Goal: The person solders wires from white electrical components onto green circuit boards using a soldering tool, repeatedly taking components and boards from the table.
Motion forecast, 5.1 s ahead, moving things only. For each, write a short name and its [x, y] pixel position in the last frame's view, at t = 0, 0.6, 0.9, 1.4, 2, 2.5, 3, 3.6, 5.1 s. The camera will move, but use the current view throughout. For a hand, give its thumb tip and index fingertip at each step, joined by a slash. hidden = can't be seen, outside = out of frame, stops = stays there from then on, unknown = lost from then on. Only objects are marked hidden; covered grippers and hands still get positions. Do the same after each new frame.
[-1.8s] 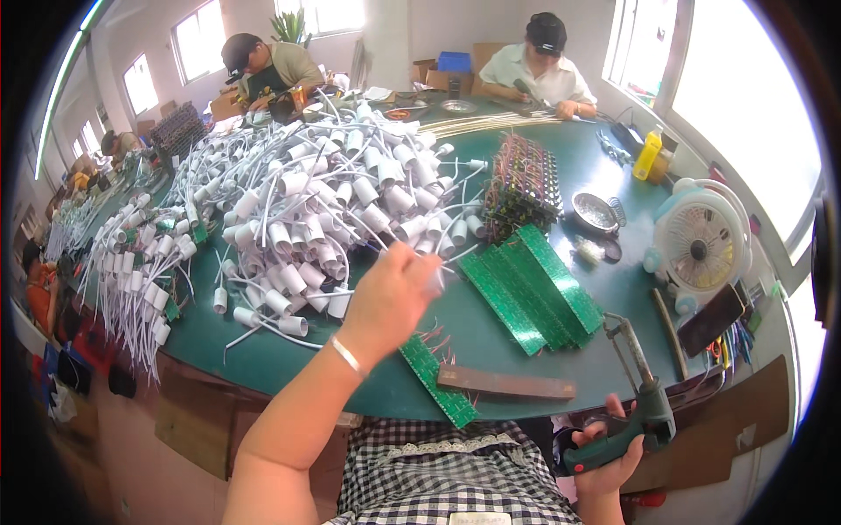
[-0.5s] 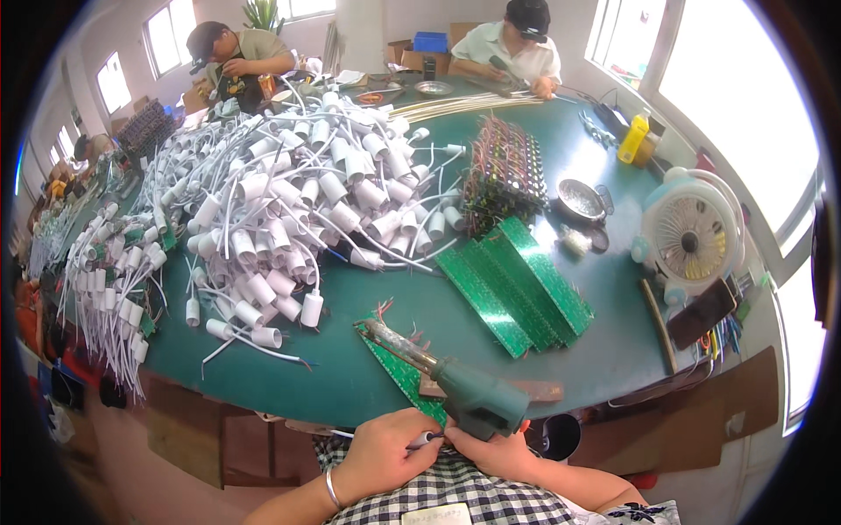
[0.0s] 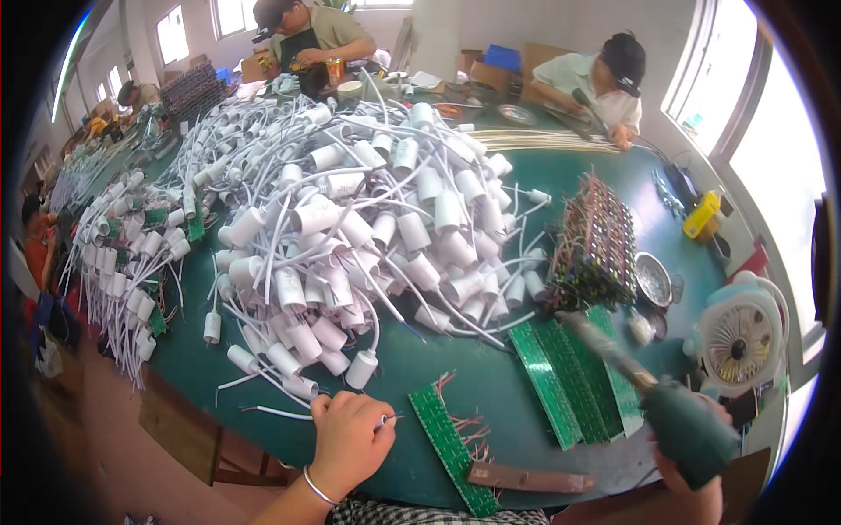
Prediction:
green soldering gun: [681, 423] [548, 452] [535, 452] [525, 453] [557, 445] [546, 457] [531, 459] [586, 444] [581, 443]
white cylindrical component with cable: [377, 423] [388, 400] [388, 400] [387, 401] [391, 403] [392, 403] [392, 404] hidden [388, 383]
white cylindrical component with cable: [301, 387] [301, 387] [301, 387] [301, 387] [301, 387] [301, 387] [301, 387] [301, 387] [364, 406]
left hand: [390, 424]/[388, 421] [401, 406]/[397, 402] [401, 408]/[398, 402] [402, 406]/[399, 402] [403, 407]/[399, 402] [403, 410]/[401, 405] [403, 410]/[401, 407] [411, 402]/[409, 397] [379, 420]/[385, 409]
right hand: [651, 438]/[655, 415] [528, 476]/[521, 455] [516, 474]/[513, 468] [509, 475]/[508, 453] [532, 474]/[527, 452] [524, 479]/[522, 467] [513, 482]/[515, 458] [557, 478]/[552, 445] [556, 473]/[551, 447]

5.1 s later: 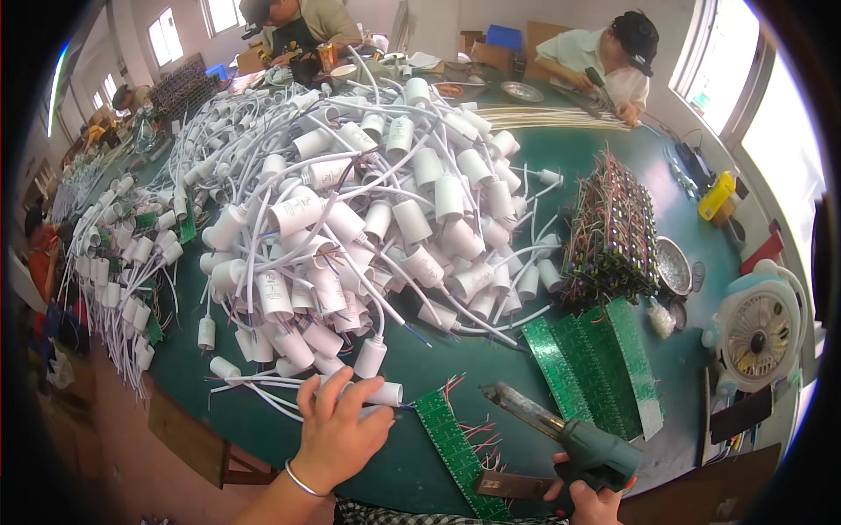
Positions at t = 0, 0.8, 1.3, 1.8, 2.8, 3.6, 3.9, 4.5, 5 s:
green soldering gun: [597, 450] [571, 469] [556, 474] [543, 476] [557, 477] [545, 482] [577, 470] [594, 466] [591, 466]
white cylindrical component with cable: [364, 413] [397, 432] hidden hidden hidden hidden hidden [392, 417] [392, 417]
left hand: [381, 427]/[386, 417] [407, 437]/[407, 426] [408, 427]/[406, 423] [411, 423]/[406, 424] [411, 426]/[409, 423] [416, 428]/[415, 428] [425, 426]/[420, 423] [228, 351]/[200, 349] [241, 348]/[206, 338]
right hand: [569, 483]/[565, 454] [550, 494]/[543, 481] [537, 496]/[538, 481] [524, 501]/[523, 473] [533, 498]/[535, 483] [526, 503]/[532, 479] [554, 494]/[550, 474] [567, 497]/[566, 468] [566, 499]/[563, 473]

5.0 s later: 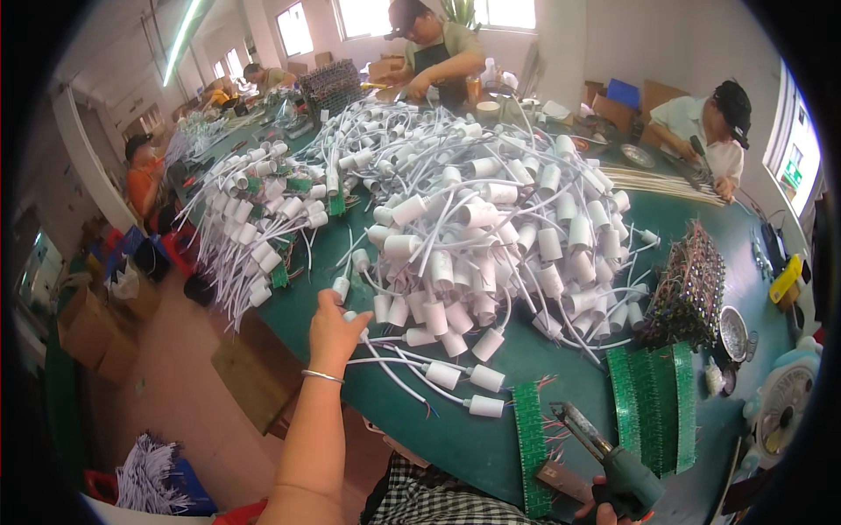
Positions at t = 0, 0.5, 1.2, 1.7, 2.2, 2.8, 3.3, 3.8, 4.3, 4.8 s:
green soldering gun: [629, 478] [620, 484] [614, 490] [594, 502] [584, 498] [602, 499] [596, 500] [590, 498] [581, 497] [630, 495]
white cylindrical component with cable: [355, 324] [472, 423] [485, 415] [485, 428] [486, 430] [487, 431] [487, 424] stops
white cylindrical component with cable: [443, 375] [439, 383] [404, 395] stops
left hand: [367, 314]/[336, 296] [466, 442]/[487, 425] [494, 425]/[500, 420] [487, 429]/[493, 424] unknown
right hand: [601, 503]/[604, 482] [593, 503]/[598, 481] [589, 506]/[591, 489] [572, 515]/[582, 500] [562, 514]/[575, 493] [575, 509]/[578, 503] [572, 512]/[577, 504] [565, 513]/[580, 492] [559, 512]/[573, 491] [594, 514]/[602, 487]

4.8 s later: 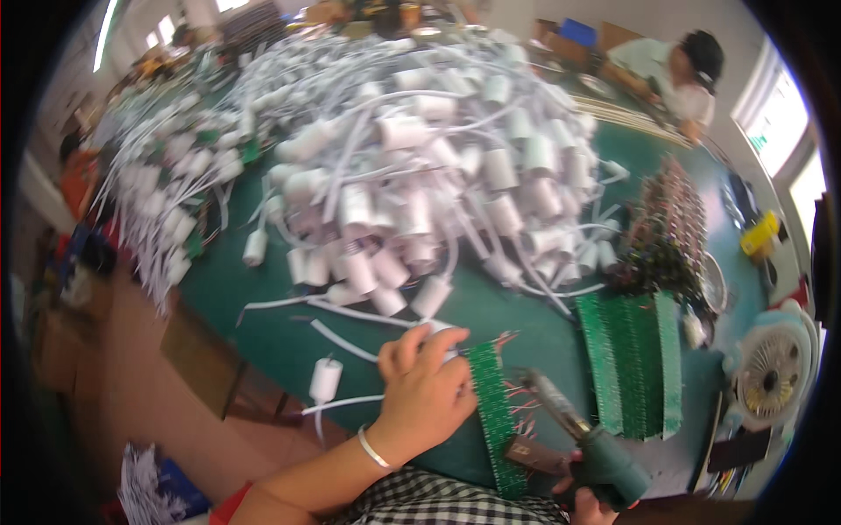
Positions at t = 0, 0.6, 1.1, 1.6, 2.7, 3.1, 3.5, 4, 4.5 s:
green soldering gun: [611, 466] [613, 453] [603, 468] [632, 467] [560, 486] [556, 486] [574, 485] stops
white cylindrical component with cable: [437, 394] [432, 393] [432, 393] [463, 356] stops
white cylindrical component with cable: [325, 381] [320, 375] [420, 439] [442, 390] [439, 390] [439, 389] [438, 392] stops
left hand: [462, 389]/[457, 386] [335, 383]/[316, 354] [423, 446]/[430, 427] [446, 406]/[459, 389] [448, 407]/[453, 400] [447, 406]/[453, 402] unknown
right hand: [574, 488]/[578, 456] [579, 478]/[583, 448] [570, 490]/[575, 465] [594, 488]/[603, 456] [532, 505]/[554, 469] [530, 507]/[553, 469] [544, 500]/[556, 474] [556, 493]/[561, 476] [550, 498]/[559, 475]

